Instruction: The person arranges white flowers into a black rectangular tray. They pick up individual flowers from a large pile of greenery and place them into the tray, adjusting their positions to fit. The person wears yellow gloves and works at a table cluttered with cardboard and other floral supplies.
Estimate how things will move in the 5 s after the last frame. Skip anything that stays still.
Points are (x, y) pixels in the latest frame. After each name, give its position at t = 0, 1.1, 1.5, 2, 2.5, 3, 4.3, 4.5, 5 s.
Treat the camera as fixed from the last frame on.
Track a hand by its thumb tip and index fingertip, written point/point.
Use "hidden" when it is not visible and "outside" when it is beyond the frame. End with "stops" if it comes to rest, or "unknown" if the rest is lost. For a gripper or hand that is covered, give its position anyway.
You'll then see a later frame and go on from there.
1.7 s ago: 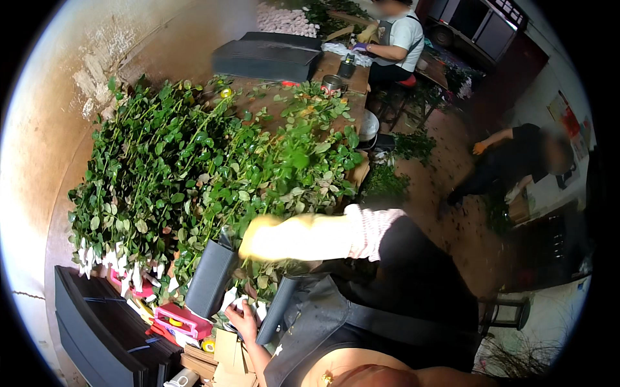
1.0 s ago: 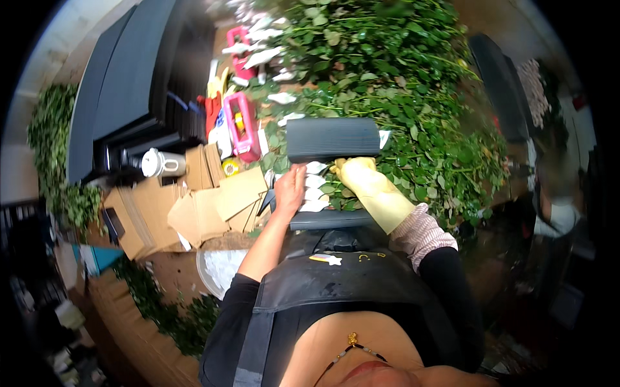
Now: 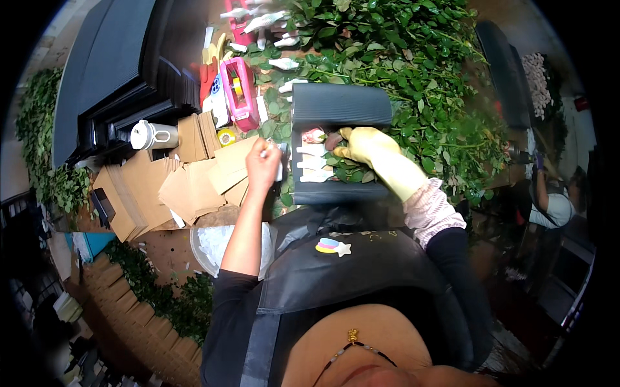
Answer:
white mesh bud sleeves: (275, 160) (283, 182) (290, 191) hidden hidden hidden hidden hidden hidden
left hand: (280, 142)/(277, 149) (300, 177)/(289, 175) (303, 176)/(304, 178) (251, 233)/(241, 228) (316, 184)/(303, 143) (317, 171)/(304, 144) (311, 148)/(302, 134) stops
right hand: (341, 149)/(345, 134) (339, 169)/(337, 153) (339, 180)/(337, 178) (336, 179)/(334, 177) (332, 173)/(333, 165) (335, 163)/(336, 157) (321, 144)/(329, 137) (320, 142)/(326, 138) (312, 140)/(315, 136)

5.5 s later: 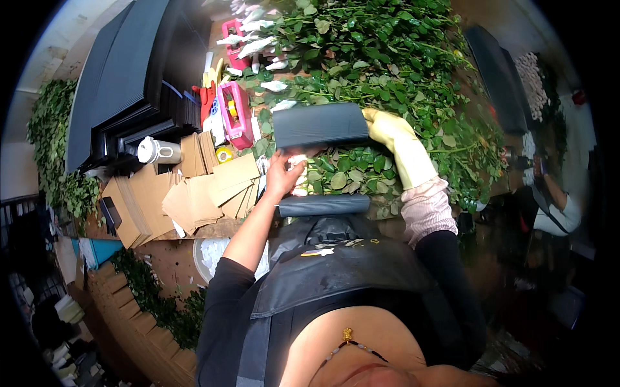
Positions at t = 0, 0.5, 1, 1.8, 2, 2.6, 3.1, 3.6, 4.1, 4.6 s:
black corrugated wrapper tray: (322, 145) (326, 170) (326, 161) (330, 157) (334, 157) (329, 162) (352, 159) (328, 157) stops
small cardboard rectangle: (233, 177) (233, 177) (233, 177) (223, 177) (293, 167) (312, 168) (335, 165) (313, 160) stops
long-stemmed rose: hidden hidden hidden hidden hidden hidden hidden (362, 157) (369, 199) (364, 199)
left hand: (309, 165)/(296, 154) (283, 166)/(278, 160) (321, 186)/(330, 153) (325, 182)/(334, 156) (328, 184)/(335, 160) (306, 181)/(306, 175) (310, 183)/(312, 174) (296, 192)/(297, 168) (305, 200)/(312, 186) (305, 203)/(309, 195)
right hand: (378, 115)/(371, 106) (338, 186)/(330, 159) (328, 207)/(326, 192) (258, 175)/(262, 165) (303, 172)/(308, 170) (319, 171)/(327, 176) (364, 44)/(377, 32) (345, 169)/(344, 164) (374, 120)/(370, 113) (362, 43)/(359, 40)

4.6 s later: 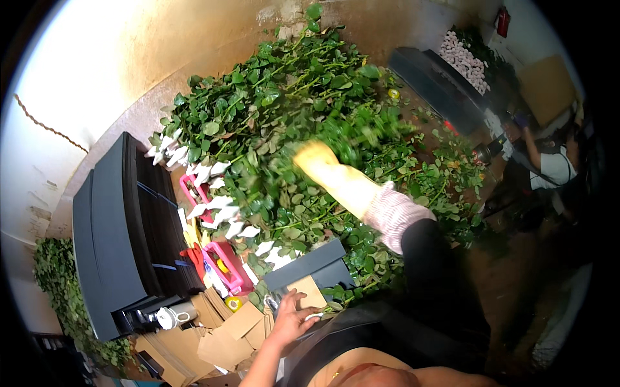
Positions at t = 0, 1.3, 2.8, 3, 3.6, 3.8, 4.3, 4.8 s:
long-stemmed rose: (305, 160) (338, 178) hidden hidden hidden hidden hidden hidden
long-stemmed rose: hidden hidden hidden (320, 179) (321, 214) (376, 263) (371, 283) (371, 283)
long-stemmed rose: hidden hidden hidden hidden hidden hidden (305, 161) (274, 198)
left hand: (318, 319)/(318, 311) (313, 316)/(312, 306) (315, 318)/(314, 307) (313, 319)/(311, 309) (316, 319)/(311, 299) (317, 317)/(301, 287) (313, 309)/(312, 298) (313, 308)/(311, 301)
right hand: (305, 148)/(301, 143) (354, 163)/(358, 145) (364, 208)/(346, 204) (329, 190)/(321, 182) (336, 206)/(321, 203) (404, 246)/(390, 244) (316, 180)/(310, 176) (282, 209)/(285, 203)

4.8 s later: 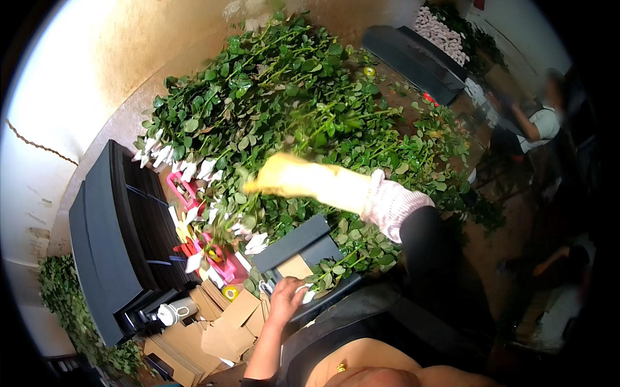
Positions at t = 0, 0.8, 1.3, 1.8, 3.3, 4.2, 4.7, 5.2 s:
long-stemmed rose: (252, 186) (370, 228) (354, 247) (354, 247) hidden hidden hidden hidden
long-stemmed rose: hidden hidden (264, 142) (267, 168) hidden hidden hidden hidden
long-stemmed rose: hidden hidden hidden hidden hidden (300, 133) (358, 212) (358, 226)
left hand: (306, 291)/(303, 284) (307, 290)/(287, 266) (308, 291)/(297, 274) (307, 293)/(295, 276) (301, 282)/(295, 274) (298, 284)/(294, 276) (298, 281)/(289, 270) (299, 281)/(287, 264)
right hand: (260, 195)/(263, 189) (382, 227)/(370, 228) (274, 146)/(268, 139) (276, 164)/(275, 159) (384, 154)/(373, 143) (309, 131)/(307, 121) (388, 192)/(382, 196) (383, 193)/(380, 190)

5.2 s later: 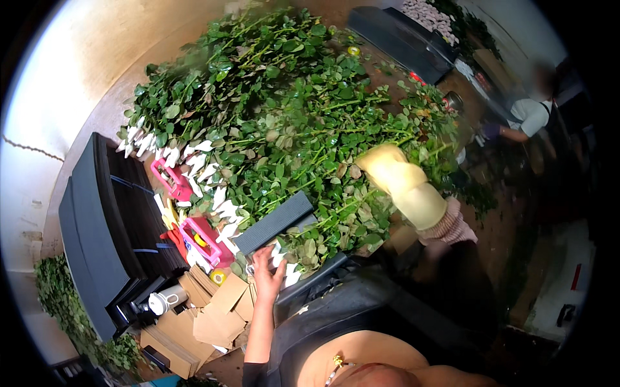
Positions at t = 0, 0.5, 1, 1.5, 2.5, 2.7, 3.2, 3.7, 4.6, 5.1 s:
long-stemmed rose: hidden (293, 111) (343, 198) (326, 203) hidden hidden hidden hidden hidden hidden
white mesh bud sleeves: hidden hidden hidden (273, 238) (244, 268) (273, 256) (275, 274) (264, 290) hidden hidden
left hand: (287, 261)/(274, 244) (287, 261)/(271, 244) (289, 255)/(274, 242) (278, 243)/(274, 243) (247, 261)/(251, 263) (279, 252)/(275, 253) (283, 266)/(275, 268) (270, 285)/(265, 284) (283, 354)/(275, 350) (306, 275)/(276, 249)
right hand: (372, 171)/(368, 168) (327, 111)/(312, 109) (371, 181)/(357, 174) (301, 231)/(299, 220) (304, 235)/(297, 222) (303, 241)/(301, 223) (310, 246)/(296, 223) (302, 259)/(285, 237) (321, 260)/(318, 259) (305, 261)/(304, 254)

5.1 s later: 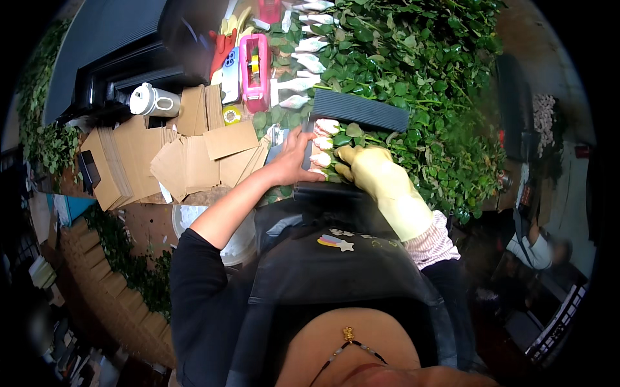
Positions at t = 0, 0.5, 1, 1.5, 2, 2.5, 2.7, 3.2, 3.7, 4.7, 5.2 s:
black corrugated wrapper tray: (349, 143) (349, 143) (349, 143) (349, 143) (349, 143) (349, 143) (349, 143) (356, 160) (347, 146) (351, 144) (345, 134)
small cardboard rectangle: (231, 139) (231, 139) (231, 139) (231, 139) (231, 139) (231, 139) (231, 139) (231, 139) (231, 139) (231, 139) (251, 136)
left hand: (320, 180)/(313, 134) (323, 166)/(313, 134) (325, 154)/(320, 143) (321, 151)/(307, 130) (318, 137)/(308, 129) (318, 141)/(307, 131) (318, 139)/(303, 129) (320, 138)/(309, 128) (303, 130)/(295, 128) (336, 154)/(347, 133) (336, 159)/(344, 134)
right hand: (342, 168)/(343, 160) (336, 157)/(340, 150) (341, 155)/(340, 149) (338, 143)/(338, 137) (345, 142)/(340, 130) (330, 139)/(327, 127) (357, 154)/(356, 146) (414, 214)/(404, 205) (348, 178)/(358, 165) (307, 163)/(309, 152) (272, 146)/(276, 128)

